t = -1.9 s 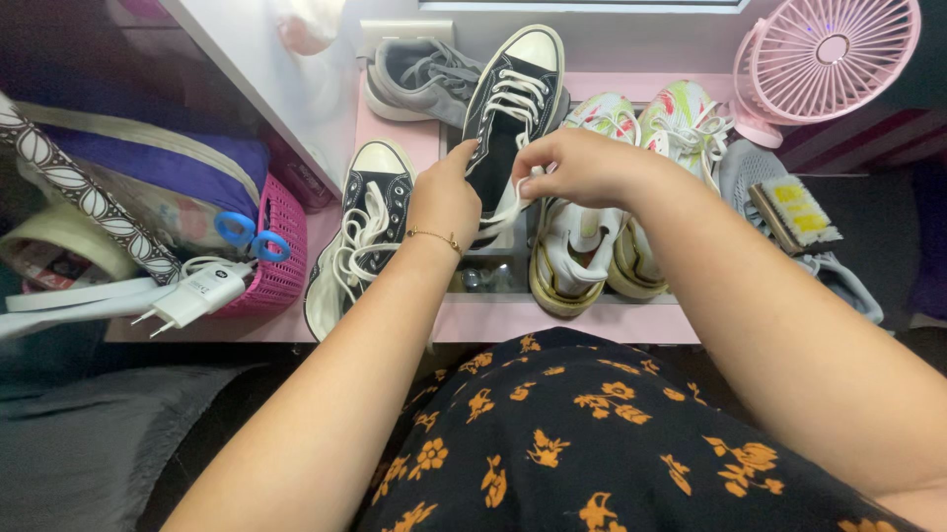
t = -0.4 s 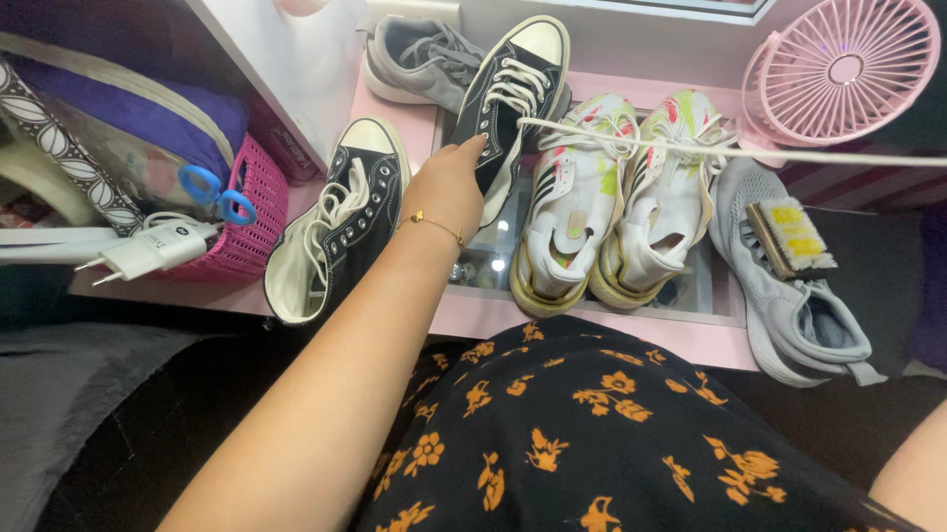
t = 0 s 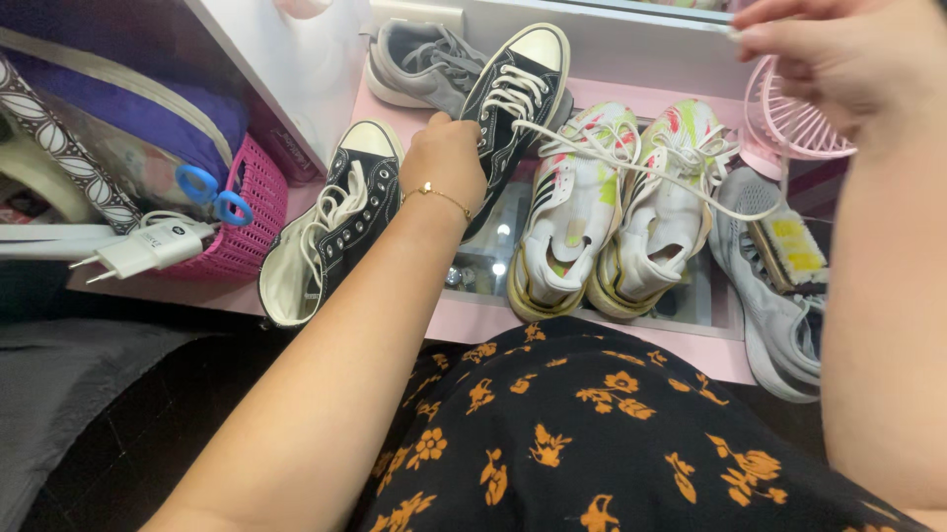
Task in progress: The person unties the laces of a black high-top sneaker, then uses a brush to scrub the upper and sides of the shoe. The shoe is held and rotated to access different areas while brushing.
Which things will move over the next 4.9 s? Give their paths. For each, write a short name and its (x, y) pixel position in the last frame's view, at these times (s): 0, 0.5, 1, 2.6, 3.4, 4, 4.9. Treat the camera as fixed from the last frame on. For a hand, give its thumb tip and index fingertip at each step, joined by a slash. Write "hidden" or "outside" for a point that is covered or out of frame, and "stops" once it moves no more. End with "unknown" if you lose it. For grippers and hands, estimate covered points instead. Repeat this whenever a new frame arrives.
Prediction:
black high-top sneaker: (506, 115) (494, 129) (490, 133) (494, 129) stops
white shoelace: (599, 155) (522, 110) (507, 103) (615, 133) (500, 133) (514, 116) (599, 141)
left hand: (462, 155)/(476, 140) (474, 168)/(484, 158) (473, 167)/(476, 141) (432, 153)/(455, 132) (465, 168)/(483, 145) (447, 162)/(462, 138) (448, 149)/(446, 124)
right hand: (754, 40)/(748, 32) (499, 88)/(495, 82) (506, 91)/(497, 87) (892, 44)/(860, 45) (501, 121)/(509, 137) (542, 67)/(550, 86) (818, 179)/(820, 186)

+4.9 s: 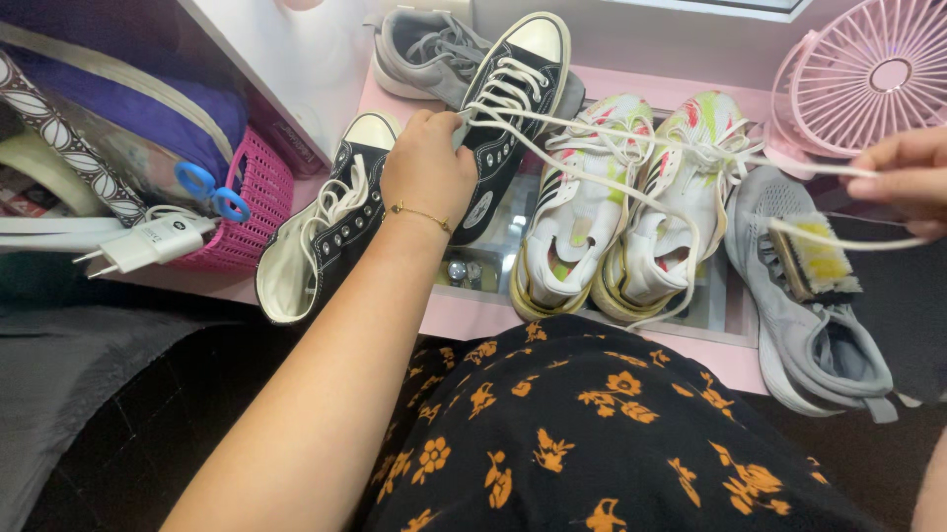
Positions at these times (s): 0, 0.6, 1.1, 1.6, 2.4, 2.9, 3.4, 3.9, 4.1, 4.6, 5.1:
white shoelace: (621, 136) (633, 156) (528, 143) (521, 138) (464, 111) (432, 142) (497, 135) (504, 132) (500, 133) (476, 136) (473, 133)
left hand: (460, 146)/(459, 121) (504, 105)/(521, 94) (477, 112)/(493, 123) (498, 155)/(509, 132) outside outside/(43, 13) (437, 128)/(439, 123) (473, 119)/(473, 116) (445, 104)/(448, 103) (410, 136)/(414, 129) (444, 176)/(429, 152)
right hand: (859, 181)/(861, 188) (847, 191)/(834, 187) (571, 129)/(568, 123) (529, 138)/(530, 134) (567, 162)/(570, 160) (558, 153)/(562, 154) (509, 128)/(525, 146) (528, 122)/(521, 132) (530, 121)/(522, 138) (511, 138)/(513, 166) (470, 173)/(511, 187)

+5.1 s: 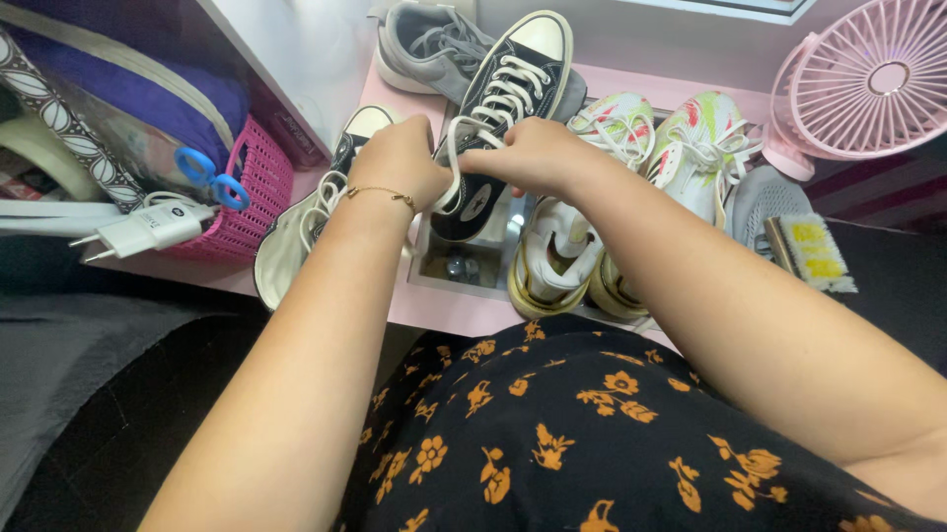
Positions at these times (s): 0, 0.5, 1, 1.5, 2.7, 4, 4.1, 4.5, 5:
black high-top sneaker: (499, 118) (487, 101) (505, 91) (548, 106) (543, 94) (591, 74) (562, 73) (534, 95) (534, 95)
white shoelace: (471, 127) (486, 126) (500, 137) (528, 130) (550, 111) (631, 174) (648, 179) (577, 151) (585, 163)
left hand: (443, 169)/(427, 146) (411, 132)/(419, 113) (440, 131)/(450, 110) (458, 125)/(474, 100) (467, 121)/(479, 98) (560, 118)/(583, 101) (569, 143)/(594, 130) (558, 241)/(559, 223) (481, 259)/(469, 256)
right hand: (468, 165)/(509, 180) (522, 191)/(534, 221) (542, 115)/(540, 161) (542, 168)/(564, 147) (567, 111)/(559, 133) (820, 265)/(819, 258) (788, 261)/(789, 250) (690, 269)/(705, 258) (786, 191)/(774, 196)

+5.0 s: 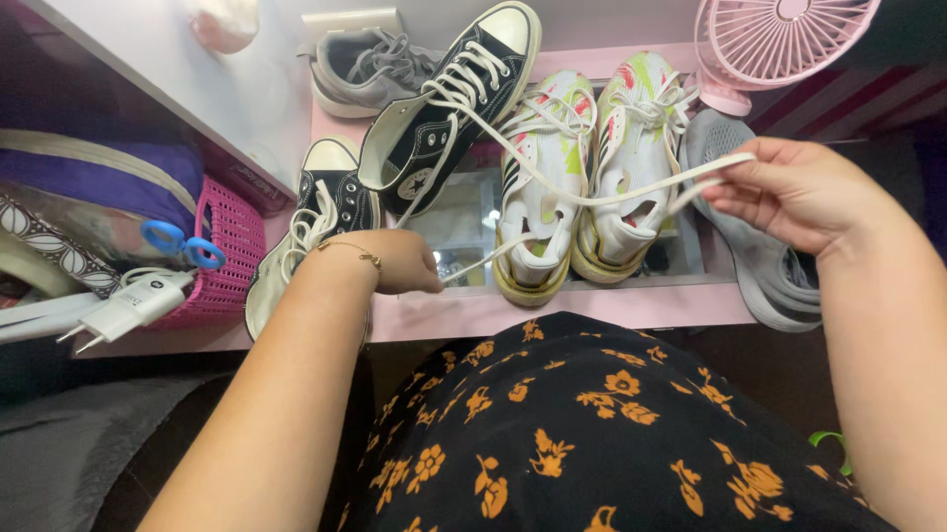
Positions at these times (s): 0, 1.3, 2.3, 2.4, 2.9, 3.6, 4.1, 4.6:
black high-top sneaker: (447, 115) (442, 107) (440, 112) (441, 112) (446, 112) (428, 133) stops
white shoelace: (530, 167) (467, 134) (461, 139) (462, 139) (460, 137) (329, 164) (330, 198) (371, 190)
left hand: (438, 287)/(428, 283) (388, 122)/(392, 123) (422, 131)/(428, 138) (422, 131)/(431, 136) (385, 119)/(390, 123) (22, 239)/(60, 223) outside (272, 241)/(294, 244)
right hand: (737, 160)/(726, 167) (475, 139)/(470, 133) (467, 143)/(463, 142) (466, 143)/(462, 144) (487, 152)/(490, 152) (479, 165)/(470, 153) (453, 130)/(456, 144) (443, 124)/(458, 139)

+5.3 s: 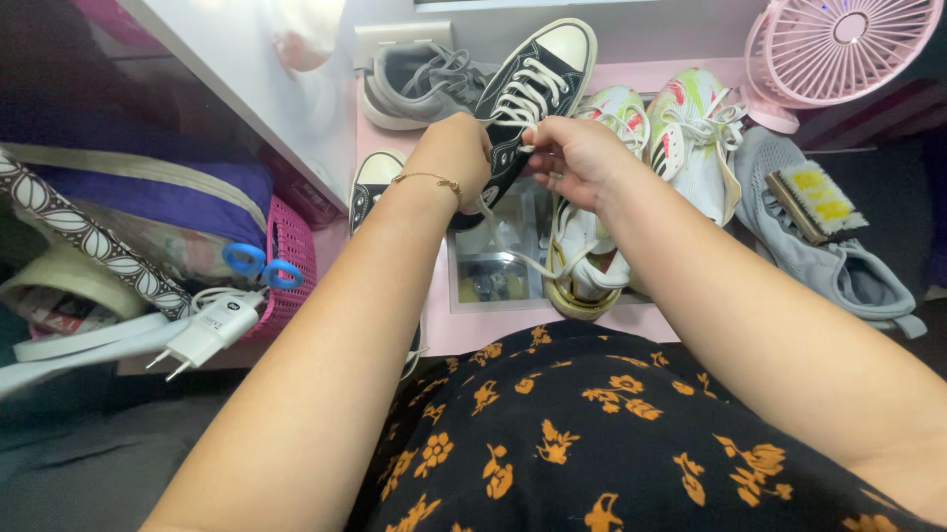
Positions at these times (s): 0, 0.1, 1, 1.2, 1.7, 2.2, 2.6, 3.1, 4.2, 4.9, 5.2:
black high-top sneaker: (518, 112) (520, 111) (523, 116) (532, 110) (535, 115) (531, 117) (536, 122) (532, 131) (515, 133) (495, 124) (485, 123)
white shoelace: (511, 121) (512, 117) (505, 121) (522, 122) (537, 133) (529, 130) (542, 142) (494, 178) stops
left hand: (475, 170)/(489, 165) (477, 157)/(487, 156) (481, 147)/(495, 144) (497, 166)/(516, 165) (523, 165)/(515, 165) (505, 180)/(507, 184) (511, 195)/(510, 191) (538, 193)/(505, 167) (452, 187)/(463, 170) (443, 206)/(447, 172) (443, 216)/(444, 177)
right hand: (534, 134)/(532, 136) (535, 133)/(534, 130) (527, 122)/(537, 141) (517, 158)/(531, 167) (536, 165)/(549, 150) (541, 143)/(548, 156) (552, 183)/(561, 159) (553, 186)/(562, 152) (560, 185)/(580, 201) (538, 186)/(518, 150) (532, 189)/(517, 141)

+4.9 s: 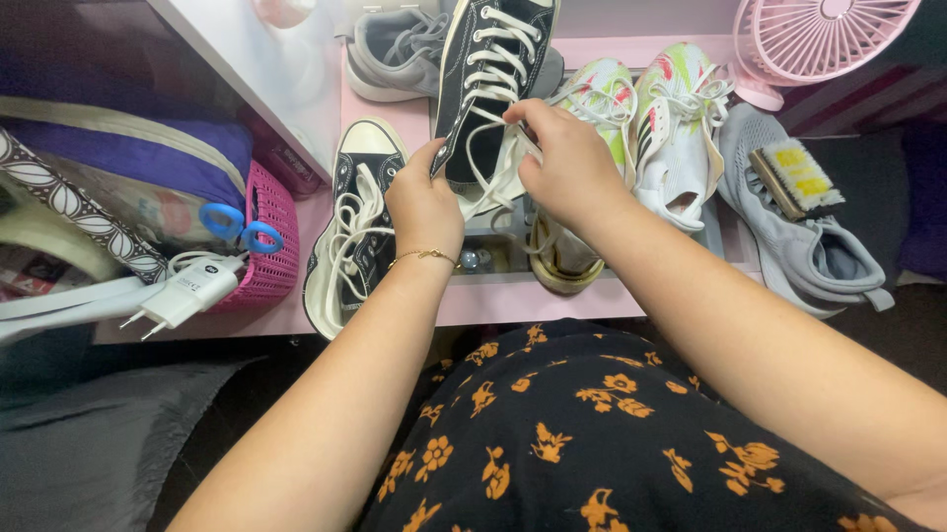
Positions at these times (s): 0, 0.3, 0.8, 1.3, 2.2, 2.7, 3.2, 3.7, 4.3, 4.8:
black high-top sneaker: (490, 92) (480, 91) (472, 97) (450, 99) (477, 99) (481, 100) (475, 100) (470, 102) stops
white shoelace: (485, 133) (485, 133) (473, 141) (457, 128) (475, 147) (471, 159) (459, 167) (463, 171) (464, 176) (449, 179)
left hand: (436, 176)/(440, 142) (436, 186)/(437, 147) (435, 191)/(436, 149) (433, 197)/(433, 151) (437, 209)/(445, 159) (460, 200)/(461, 200) (459, 194)/(456, 191) (448, 197)/(436, 157) (450, 199)/(436, 161) (452, 196)/(449, 190)
right hand: (532, 156)/(512, 118) (526, 159)/(512, 108) (513, 172)/(498, 157) (487, 206)/(466, 193) (498, 189)/(454, 180) (453, 221)/(407, 200) (445, 228)/(389, 212) (444, 249)/(416, 254) (438, 251)/(414, 252) (435, 236)/(377, 202)

